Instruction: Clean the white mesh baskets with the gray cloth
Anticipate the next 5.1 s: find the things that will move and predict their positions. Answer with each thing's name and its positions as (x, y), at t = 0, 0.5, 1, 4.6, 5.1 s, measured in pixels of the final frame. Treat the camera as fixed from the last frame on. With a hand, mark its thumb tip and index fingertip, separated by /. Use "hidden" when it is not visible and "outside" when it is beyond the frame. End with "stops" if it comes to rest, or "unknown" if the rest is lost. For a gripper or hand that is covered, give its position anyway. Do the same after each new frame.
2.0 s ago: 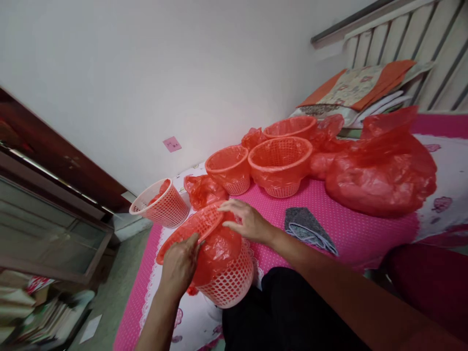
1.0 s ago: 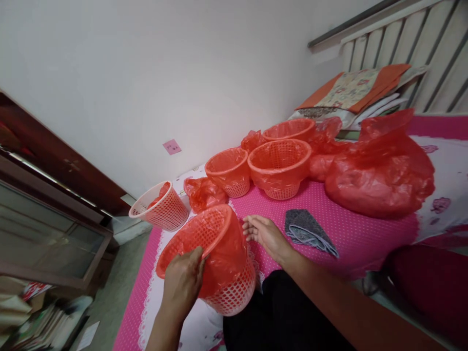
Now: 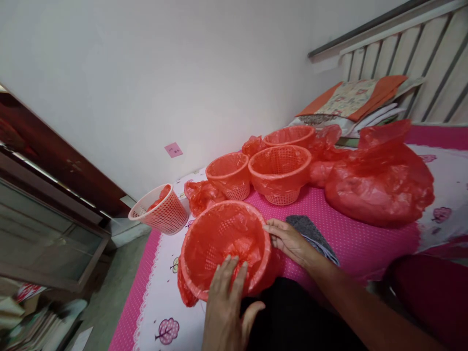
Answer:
left hand: (250, 295)/(247, 266) (168, 258)/(172, 257) (194, 233)/(194, 237) (230, 283)/(229, 291) (226, 279)/(224, 287)
right hand: (261, 227)/(267, 231) (263, 198)/(266, 206) (246, 204)/(251, 210) unknown

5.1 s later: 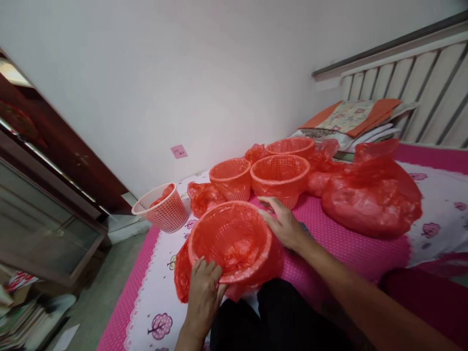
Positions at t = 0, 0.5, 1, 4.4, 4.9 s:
white mesh basket lined with a red plastic bag: (232, 249) (227, 241) (227, 236) (227, 251) (226, 257)
left hand: (223, 274)/(221, 282) (219, 250)/(215, 261) (215, 240)/(212, 251) (218, 247)/(219, 259) (214, 268)/(212, 281)
right hand: (260, 210)/(256, 200) (262, 245)/(252, 231) (257, 248)/(248, 247) (243, 260)/(247, 264) (241, 261)/(249, 268)

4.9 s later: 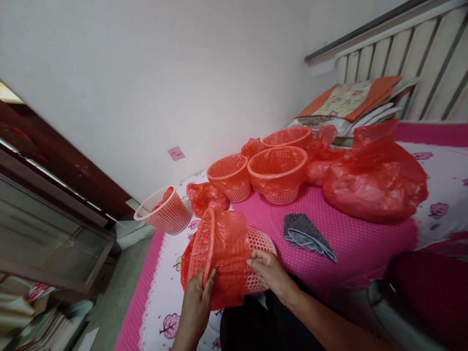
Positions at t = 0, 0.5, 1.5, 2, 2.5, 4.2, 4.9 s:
white mesh basket lined with a red plastic bag: (227, 256) (225, 264) (228, 266) (228, 266) (229, 265) (232, 271) (236, 271)
left hand: (215, 268)/(215, 281) (215, 284)/(209, 277) (216, 260)/(217, 257) (217, 259)/(217, 256) (219, 259)/(219, 257) (221, 253)/(220, 263) (224, 263)/(224, 271)
right hand: (242, 259)/(251, 265) (254, 254)/(248, 238) (241, 261)/(243, 257) (249, 261)/(251, 265) (253, 249)/(253, 256) (245, 257)/(242, 259) (258, 248)/(261, 254)

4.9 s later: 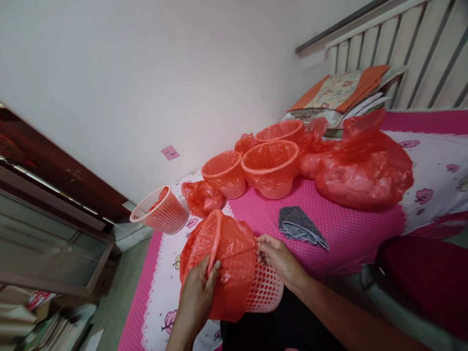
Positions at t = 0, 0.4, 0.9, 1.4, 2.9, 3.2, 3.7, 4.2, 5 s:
white mesh basket lined with a red plastic bag: (231, 265) (231, 266) (229, 264) (229, 266) (230, 271) (232, 270) (231, 279) stops
left hand: (219, 258)/(220, 266) (219, 262)/(218, 273) (219, 255)/(217, 271) (221, 260)/(216, 277) (219, 283)/(212, 306) (222, 289)/(216, 283) (225, 252)/(225, 257) (221, 252)/(221, 255) (220, 255)/(221, 256)
right hand: (252, 243)/(256, 248) (253, 240)/(256, 247) (247, 275)/(252, 275) (250, 266)/(239, 251) (235, 289)/(222, 274) (231, 245)/(216, 245) (245, 228)/(243, 232) (245, 282)/(252, 284) (253, 246)/(253, 256)

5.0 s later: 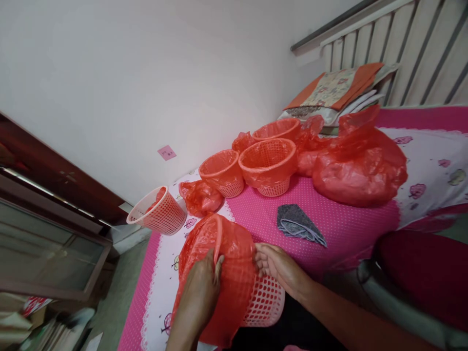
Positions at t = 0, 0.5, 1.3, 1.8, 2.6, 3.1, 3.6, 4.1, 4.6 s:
white mesh basket lined with a red plastic bag: (230, 277) (235, 272) (240, 269) (240, 267) (239, 266) (240, 268) (240, 273) (238, 277) (237, 281)
left hand: (219, 255)/(220, 256) (229, 279)/(235, 279) (211, 257)/(205, 228) (216, 241)/(219, 249) (221, 243)/(223, 249) (220, 246)/(222, 257) (216, 268)/(215, 282) (217, 291)/(212, 268) (222, 253)/(223, 251)
right hand: (252, 245)/(252, 255) (270, 223)/(268, 217) (228, 232)/(226, 236) (263, 219)/(267, 232) (250, 249)/(260, 261) (270, 234)/(273, 238) (238, 223)/(227, 218) (231, 233)/(225, 233) (223, 245)/(216, 240)

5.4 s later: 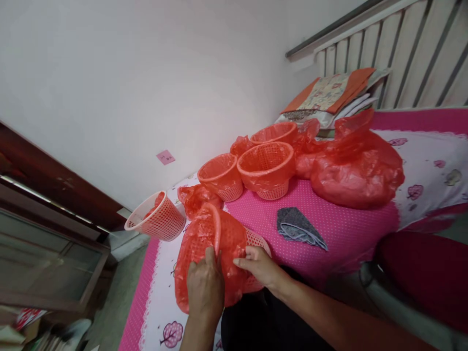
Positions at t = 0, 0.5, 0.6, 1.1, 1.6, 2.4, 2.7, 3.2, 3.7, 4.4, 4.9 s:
white mesh basket lined with a red plastic bag: (222, 258) (222, 256) (223, 255) (222, 260) (224, 265) (225, 262) (222, 265) (226, 266) stops
right hand: (229, 257)/(236, 261) (247, 247)/(249, 254) (241, 259)/(244, 263) (256, 247)/(258, 249) (226, 232)/(226, 234) (232, 226)/(230, 222) (234, 235)/(227, 236) (253, 223)/(248, 225) (247, 223)/(244, 224) (265, 221)/(260, 222) (250, 221)/(248, 223)

